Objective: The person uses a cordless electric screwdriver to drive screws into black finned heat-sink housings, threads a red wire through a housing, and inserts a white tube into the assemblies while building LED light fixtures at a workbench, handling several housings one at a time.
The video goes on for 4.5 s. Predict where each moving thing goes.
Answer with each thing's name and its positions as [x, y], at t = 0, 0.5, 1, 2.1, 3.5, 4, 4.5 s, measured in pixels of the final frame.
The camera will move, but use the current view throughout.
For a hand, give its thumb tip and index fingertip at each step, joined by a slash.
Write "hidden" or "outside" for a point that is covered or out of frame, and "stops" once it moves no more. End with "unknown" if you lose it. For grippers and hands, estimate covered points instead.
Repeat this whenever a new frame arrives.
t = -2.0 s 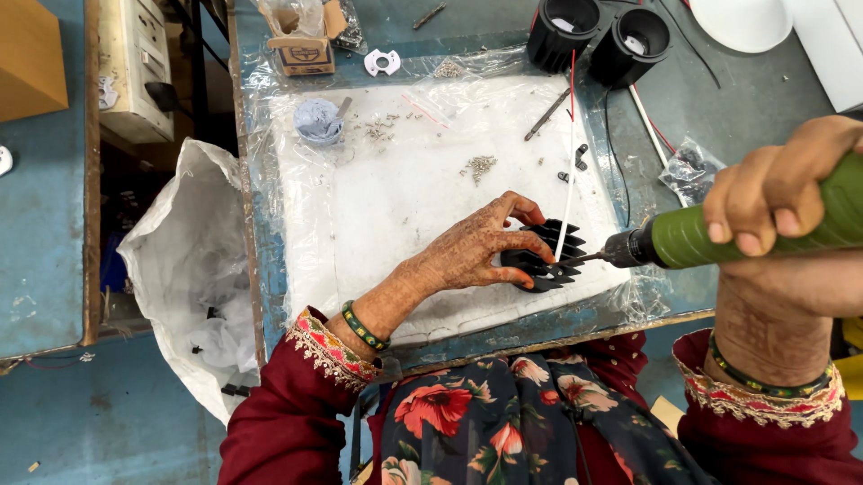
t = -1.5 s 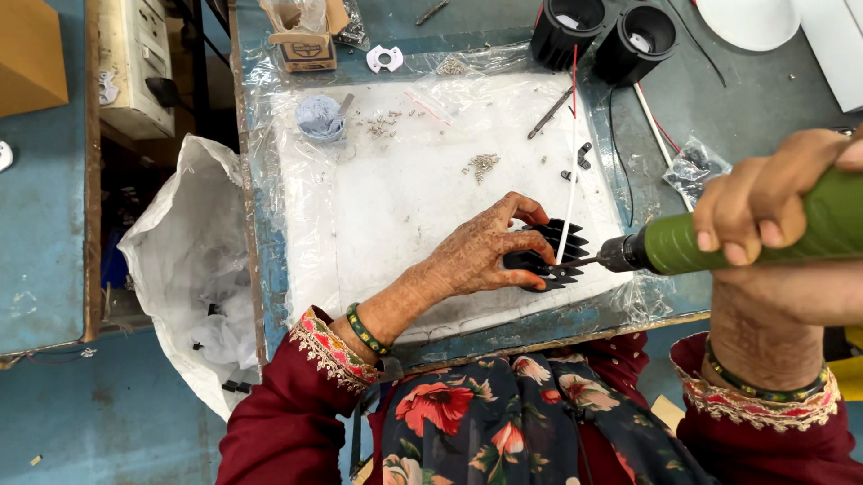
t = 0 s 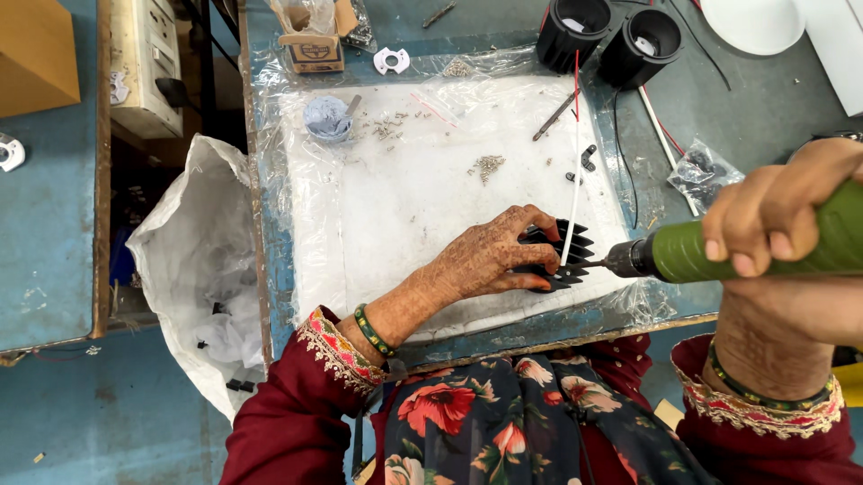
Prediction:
green electric screwdriver: [735, 245] [731, 249] [716, 247] [783, 168] [769, 239] [764, 240] [766, 222]
black finned housing with white tube: [556, 255] [553, 254] [564, 254] [547, 231] [544, 247] stops
left hand: [543, 292]/[545, 271] [546, 300]/[551, 241] [559, 300]/[563, 219] [543, 276]/[539, 195] [542, 294]/[539, 213] stops
right hand: [815, 231]/[808, 247] [806, 226]/[783, 233] [806, 255]/[757, 188] outside/[752, 157] outside/[819, 172] outside/[799, 198] outside/[790, 175]

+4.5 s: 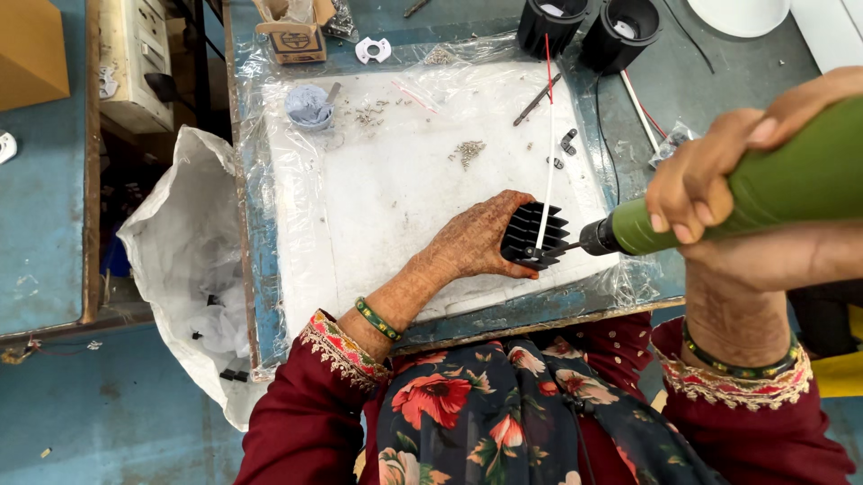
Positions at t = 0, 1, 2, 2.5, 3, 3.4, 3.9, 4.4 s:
green electric screwdriver: [735, 195] [707, 237] [703, 256] [709, 234] [733, 160] outside outside outside
black finned housing with white tube: [535, 236] [542, 242] [545, 247] [545, 240] [533, 236] [513, 97] outside outside
black finned housing with red and black wires: [550, 23] [550, 23] [550, 23] [550, 23] [550, 23] [550, 23] [550, 23] [559, 7]
left hand: [533, 281]/[531, 203] [540, 286]/[536, 207] [547, 290]/[539, 217] [547, 283]/[537, 210] [527, 280]/[530, 204] [525, 144]/[504, 59] outside [588, 46]/outside
right hand: [830, 172]/[757, 147] [813, 278]/[751, 193] [756, 261]/[751, 278] [794, 271]/[752, 199] [857, 163]/[770, 93] outside [854, 192]/outside [776, 30]/outside

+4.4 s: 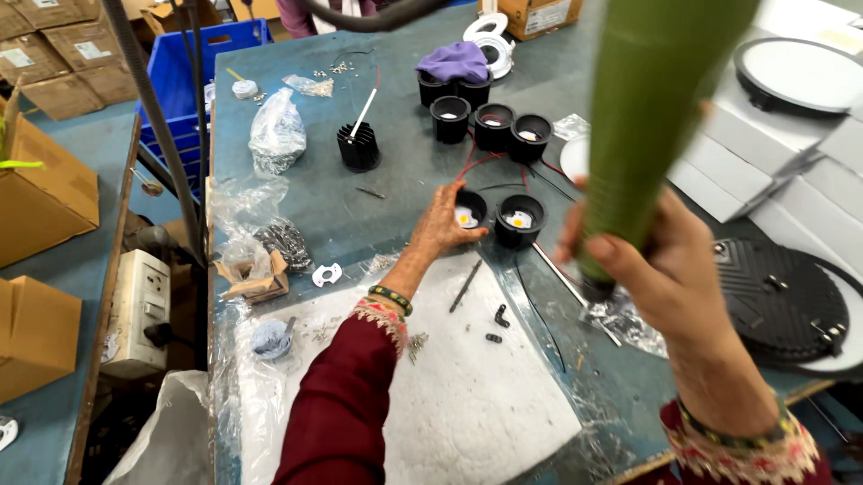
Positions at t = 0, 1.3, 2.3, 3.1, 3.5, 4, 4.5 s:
green electric screwdriver: [645, 121] [267, 140] [267, 140] [267, 140] hidden hidden hidden
black finned housing with red and black wires: [465, 216] [505, 433] [504, 394] [555, 464] [513, 429] [537, 433] [465, 374]
left hand: [504, 228]/[473, 156] [497, 469]/[521, 401] [526, 472]/[556, 449] outside/[578, 412] [513, 429]/[520, 400] [543, 449]/[552, 409] [475, 386]/[473, 335]
right hand: [591, 243]/[587, 185] [548, 365]/[531, 379] [530, 374]/[523, 398] [644, 369]/[605, 362] [789, 398]/[763, 358] outside outside

